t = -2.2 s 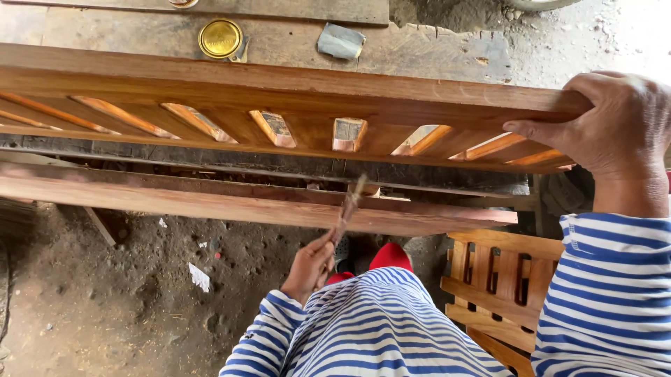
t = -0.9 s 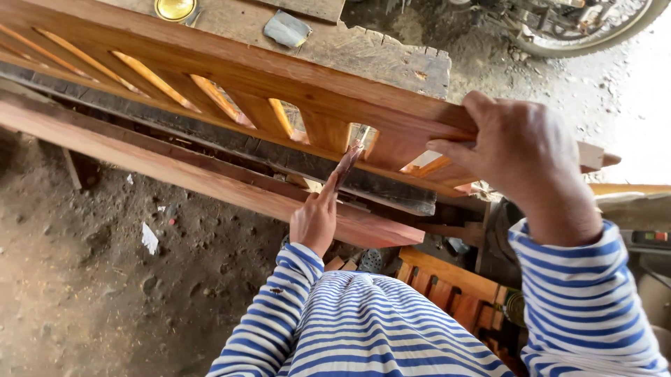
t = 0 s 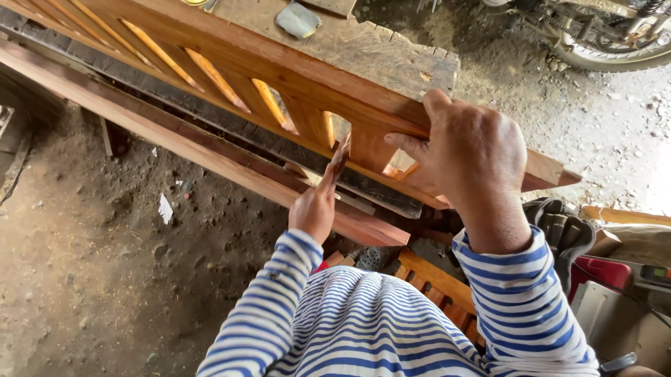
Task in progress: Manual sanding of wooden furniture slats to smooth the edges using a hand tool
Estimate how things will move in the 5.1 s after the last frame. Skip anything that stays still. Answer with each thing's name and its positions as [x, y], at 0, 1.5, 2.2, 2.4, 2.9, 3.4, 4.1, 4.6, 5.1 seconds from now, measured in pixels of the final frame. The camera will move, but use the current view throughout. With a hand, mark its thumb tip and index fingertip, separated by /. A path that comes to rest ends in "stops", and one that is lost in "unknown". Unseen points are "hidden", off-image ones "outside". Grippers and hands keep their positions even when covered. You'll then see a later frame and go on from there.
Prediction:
slatted wooden furniture panel: [236, 63] [226, 72] [238, 68] [232, 68] [239, 67] [229, 67] [224, 68] [229, 67] [253, 61]
long hand file sanding tool: [339, 160] [340, 148] [335, 165] [338, 154] [331, 189] [341, 147] [336, 217] [391, 171] [388, 176]
left hand: [332, 188]/[327, 163] [338, 168]/[341, 138] [327, 189]/[333, 155] [334, 177]/[333, 145] [316, 227]/[315, 202] [337, 169]/[337, 145] [308, 254]/[311, 231] [378, 194]/[384, 168] [379, 200]/[388, 169]
right hand: [382, 140]/[441, 124] [378, 150]/[440, 135] [379, 149]/[438, 135] [378, 150]/[438, 135] [385, 151]/[441, 137] [377, 151]/[435, 139] [387, 148]/[440, 131] [403, 144]/[444, 123] [399, 149]/[447, 125]

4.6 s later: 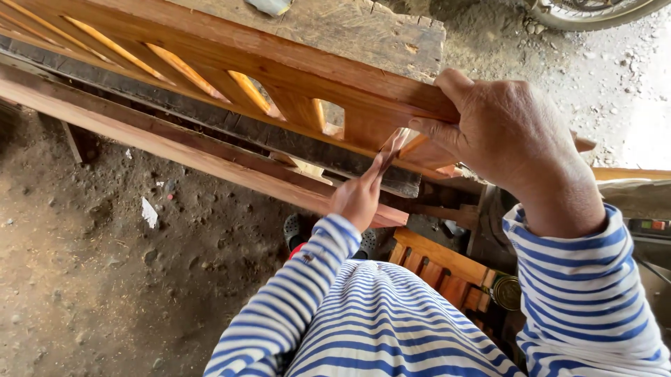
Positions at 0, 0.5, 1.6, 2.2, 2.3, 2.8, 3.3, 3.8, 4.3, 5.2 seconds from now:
slatted wooden furniture panel: [210, 54] [238, 46] [228, 53] [228, 62] [225, 63] [234, 61] [234, 68] [225, 65] [229, 53] [231, 47]
long hand file sanding tool: [389, 153] [387, 159] [384, 170] [401, 168] [405, 161] [380, 158] [390, 161] [391, 161] [387, 156] [384, 176]
left hand: [378, 178]/[381, 150] [379, 185]/[386, 152] [376, 200]/[377, 167] [393, 167]/[407, 148] [403, 159]/[414, 136] [374, 185]/[382, 154] [388, 184]/[386, 155] [391, 163]/[391, 143] [386, 174]/[387, 144] [375, 205]/[372, 175]
right hand: [409, 126]/[450, 100] [404, 132]/[453, 101] [402, 139]/[460, 113] [405, 135]/[458, 106] [404, 133]/[454, 104] [405, 139]/[457, 110] [407, 144]/[459, 118] [404, 146]/[458, 120] stops

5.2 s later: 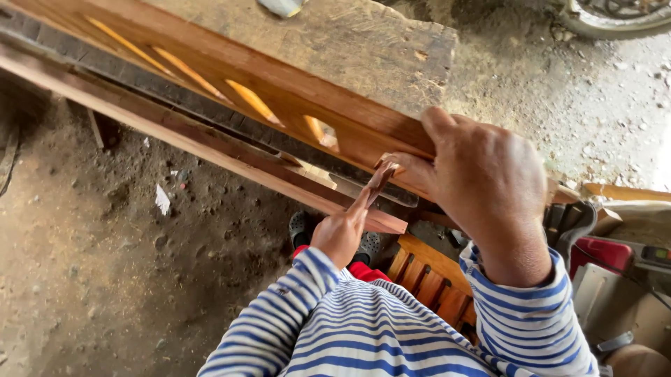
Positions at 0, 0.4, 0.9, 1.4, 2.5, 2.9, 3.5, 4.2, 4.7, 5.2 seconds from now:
slatted wooden furniture panel: [215, 59] [192, 63] [196, 67] [200, 69] [195, 89] [204, 95] [193, 101] [192, 90] [186, 96] [179, 81]
long hand file sanding tool: [375, 185] [381, 166] [360, 199] [385, 165] [377, 182] [356, 225] [370, 187] [377, 179] [319, 233] [310, 170]
left hand: [364, 215]/[364, 184] [372, 188]/[388, 153] [339, 238]/[342, 208] [376, 180]/[388, 150] [366, 206]/[376, 174] [339, 262]/[339, 232] [359, 212]/[373, 187] [367, 197]/[379, 166] [303, 265]/[305, 236] [301, 192]/[308, 163]
right hand: [383, 161]/[442, 144] [391, 158]/[444, 138] [389, 161]/[440, 145] [381, 161]/[438, 142] [376, 178]/[429, 158] [378, 182]/[431, 165] [375, 186]/[422, 169] [370, 190]/[423, 174] [375, 187]/[430, 172] [375, 185]/[426, 172]

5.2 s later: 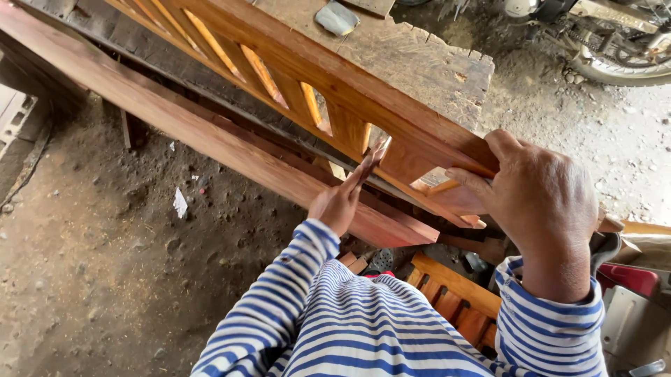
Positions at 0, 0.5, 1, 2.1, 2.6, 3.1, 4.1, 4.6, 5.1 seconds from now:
slatted wooden furniture panel: [285, 65] [288, 52] [281, 57] [274, 64] [276, 64] [278, 65] [286, 57] [314, 55] [293, 60]
long hand file sanding tool: [368, 165] [368, 161] [373, 149] [321, 126] [316, 136] [319, 130] [358, 195] [429, 178] [336, 234]
left hand: [356, 186]/[368, 158] [358, 187]/[365, 155] [357, 170]/[374, 141] [312, 149]/[313, 123] [308, 163]/[306, 137] [315, 150]/[317, 126] [325, 218]/[338, 193] [420, 188]/[434, 171] [318, 260]/[322, 234]
right hand: [450, 171]/[500, 163] [445, 176]/[502, 169] [451, 172]/[503, 168] [463, 178]/[500, 173] [460, 180]/[494, 169] [464, 179]/[499, 160] [463, 164]/[506, 148] [451, 155]/[508, 149] [463, 156]/[507, 145]

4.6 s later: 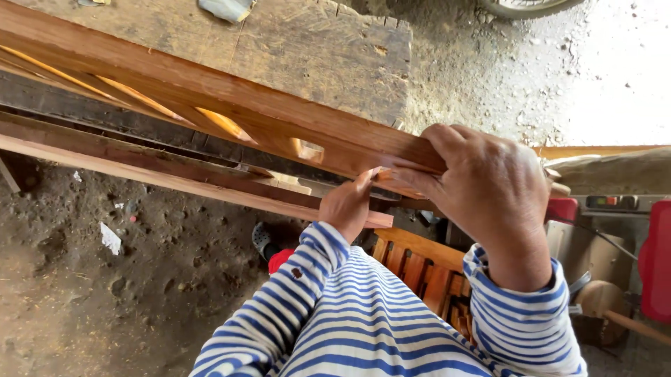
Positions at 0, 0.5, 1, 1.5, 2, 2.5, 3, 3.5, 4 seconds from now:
slatted wooden furniture panel: [194, 92] [168, 103] [124, 99] [152, 89] [211, 108] [220, 111] [219, 108] [224, 110] [214, 109]
long hand file sanding tool: [370, 177] [290, 253] [244, 160] [234, 175] [414, 242] [426, 196] [422, 219] [416, 247] [431, 245]
left hand: [364, 190]/[374, 167] [278, 286]/[276, 257] [244, 191]/[237, 167] [229, 198]/[243, 162] [367, 265]/[406, 244] [420, 214]/[424, 188] [420, 213]/[419, 214] [398, 277]/[400, 259] [415, 260]/[431, 232]
right hand: [386, 176]/[443, 158] [398, 174]/[440, 153] [396, 177]/[437, 167] [391, 180]/[439, 163] [408, 182]/[438, 158] [410, 176]/[435, 146] [403, 186]/[435, 157] [414, 184]/[440, 154] [412, 180]/[437, 151]

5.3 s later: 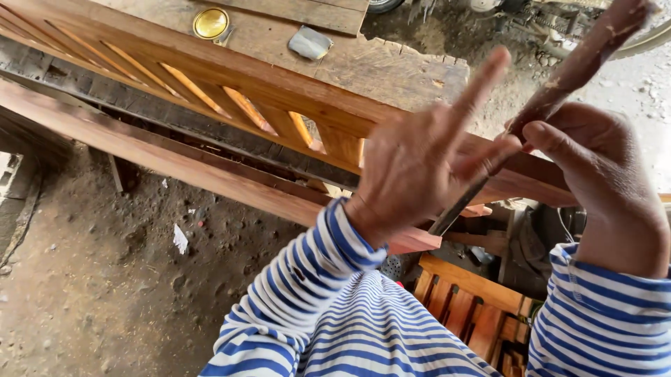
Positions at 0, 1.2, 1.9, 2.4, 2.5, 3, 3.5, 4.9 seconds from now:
slatted wooden furniture panel: [270, 96] [314, 93] [313, 89] [310, 92] [310, 89] [309, 92] [310, 98] [305, 106]
long hand file sanding tool: [545, 103] hidden hidden hidden hidden [532, 182] hidden [477, 214]
left hand: [511, 154]/[490, 70] [431, 98]/[406, 121] [430, 93]/[410, 117] [427, 97]/[408, 119] [426, 97]/[408, 120] [425, 100]/[403, 127] [424, 104]/[404, 127] [424, 108]/[405, 129]
right hand: [529, 132]/[516, 133] [492, 204]/[487, 226] [481, 208]/[475, 234] [487, 205]/[482, 230] [476, 211]/[474, 236] [526, 217]/[517, 239] [489, 220]/[484, 236] [471, 217]/[459, 237]

